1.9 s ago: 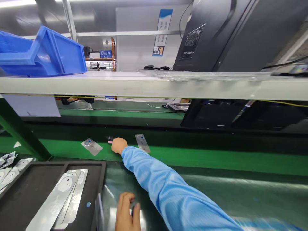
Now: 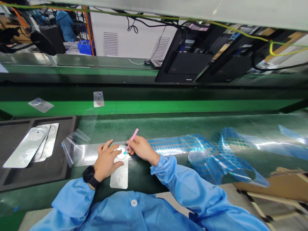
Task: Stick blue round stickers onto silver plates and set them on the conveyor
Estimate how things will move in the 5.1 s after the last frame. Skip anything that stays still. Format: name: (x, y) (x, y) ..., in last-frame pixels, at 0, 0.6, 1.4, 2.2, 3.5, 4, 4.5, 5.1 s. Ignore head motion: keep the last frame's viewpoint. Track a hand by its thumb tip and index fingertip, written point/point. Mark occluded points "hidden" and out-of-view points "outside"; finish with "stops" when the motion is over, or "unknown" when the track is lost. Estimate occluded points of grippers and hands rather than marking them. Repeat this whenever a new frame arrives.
pink tweezers: (133, 138) (132, 139) (131, 139) (136, 138) (135, 104) (144, 135) (140, 130) (136, 135)
silver phone back plate: (120, 168) (120, 168) (120, 168) (121, 168) (99, 105) stops
silver phone back plate: (25, 148) (25, 148) (25, 148) (25, 148) (25, 148) (73, 157) (115, 166) (123, 165)
right hand: (125, 142)/(128, 145) (125, 143)/(127, 146) (125, 143)/(126, 146) (130, 142)/(130, 144) (126, 106)/(127, 111) (137, 138)/(137, 140) (135, 134)/(136, 136) (130, 139)/(131, 142)

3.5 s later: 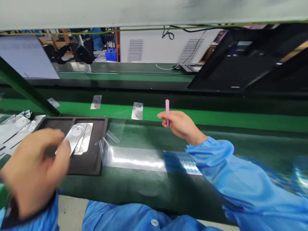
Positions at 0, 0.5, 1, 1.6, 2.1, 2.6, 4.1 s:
pink tweezers: (167, 112) (174, 147) (168, 141) (164, 146) (157, 145) (157, 146) (156, 144)
silver phone back plate: (72, 138) (107, 156) (143, 175) (147, 175) (148, 177) (147, 178) (145, 176)
right hand: (158, 114)/(157, 119) (165, 150)/(165, 151) (161, 144)/(163, 146) (156, 149)/(158, 152) (151, 149)/(152, 152) (151, 150)/(153, 154) (159, 150)/(156, 152)

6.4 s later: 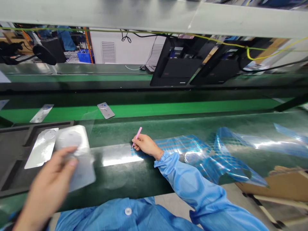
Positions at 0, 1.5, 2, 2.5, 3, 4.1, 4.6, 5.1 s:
pink tweezers: (137, 136) (131, 140) (130, 140) (132, 139) (130, 136) (121, 106) (137, 121) (140, 139)
silver phone back plate: hidden (119, 168) (119, 168) (120, 168) (120, 167) (100, 123) (94, 108) (94, 108)
silver phone back plate: (41, 148) (41, 148) (41, 148) (41, 148) (41, 148) (41, 148) (41, 144) (105, 157)
right hand: (132, 140)/(133, 143) (124, 144)/(125, 147) (124, 145)/(125, 147) (124, 142)/(125, 144) (128, 141)/(127, 145) (117, 115)/(118, 115) (132, 122)/(130, 126) (133, 144)/(135, 145)

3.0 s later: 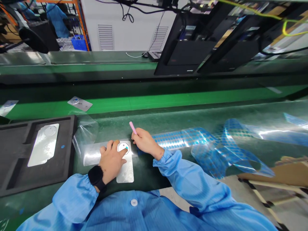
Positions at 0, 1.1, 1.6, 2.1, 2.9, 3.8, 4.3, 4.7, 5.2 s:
pink tweezers: (133, 130) (123, 99) (141, 114) (143, 133) (140, 132) (133, 131) (133, 132) (135, 130) (136, 131)
silver phone back plate: (125, 163) (94, 119) (34, 108) stops
silver phone back plate: (43, 145) (43, 145) (42, 142) (109, 154) (126, 158) stops
left hand: (123, 159)/(126, 151) (72, 149)/(73, 147) (42, 138)/(31, 139) (104, 163)/(107, 152) (123, 157)/(122, 148) (124, 158)/(124, 150) (124, 158)/(128, 148) (124, 157)/(127, 148) (124, 158)/(126, 149)
right hand: (132, 135)/(130, 140) (119, 108)/(120, 109) (136, 116)/(133, 120) (136, 138)/(138, 139) (131, 136)/(135, 140) (128, 136)/(129, 138) stops

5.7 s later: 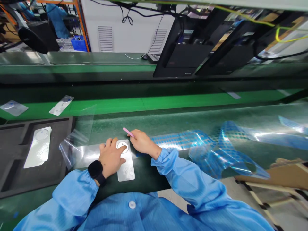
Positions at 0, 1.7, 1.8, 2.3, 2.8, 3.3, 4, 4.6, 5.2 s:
pink tweezers: (128, 133) (143, 137) (142, 138) (141, 139) (135, 136) (134, 137) stops
silver phone back plate: (126, 161) (29, 107) stops
silver phone back plate: (38, 148) hidden (123, 161) (121, 165) stops
right hand: (132, 137)/(127, 138) (136, 142)/(138, 144) (136, 142)/(138, 145) (136, 144)/(138, 148) (128, 140)/(129, 143) (128, 141)/(129, 144) stops

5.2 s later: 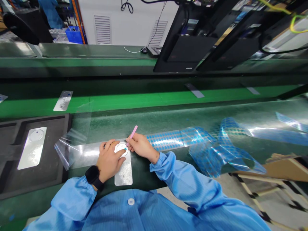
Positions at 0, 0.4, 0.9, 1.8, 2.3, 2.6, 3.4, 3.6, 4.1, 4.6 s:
pink tweezers: (132, 135) (135, 133) (136, 135) (123, 110) (143, 112) (146, 134) (146, 125) (144, 127) (143, 127) (135, 131)
silver phone back plate: (124, 165) (125, 165) (126, 165) (113, 135) (95, 92) stops
silver phone back plate: (32, 148) (32, 148) (32, 148) (32, 148) hidden hidden (128, 157) (126, 158) stops
left hand: (122, 156)/(125, 152) (121, 157)/(124, 153) (121, 157)/(125, 151) (95, 156)/(98, 156) unknown
right hand: (126, 139)/(127, 143) (128, 136)/(130, 139) (130, 139)/(131, 143) (121, 118)/(122, 116) (136, 115)/(136, 121) (139, 137)/(140, 140) (138, 127)/(141, 129) (137, 130)/(139, 131) (136, 130)/(138, 132) (128, 135)/(130, 138)

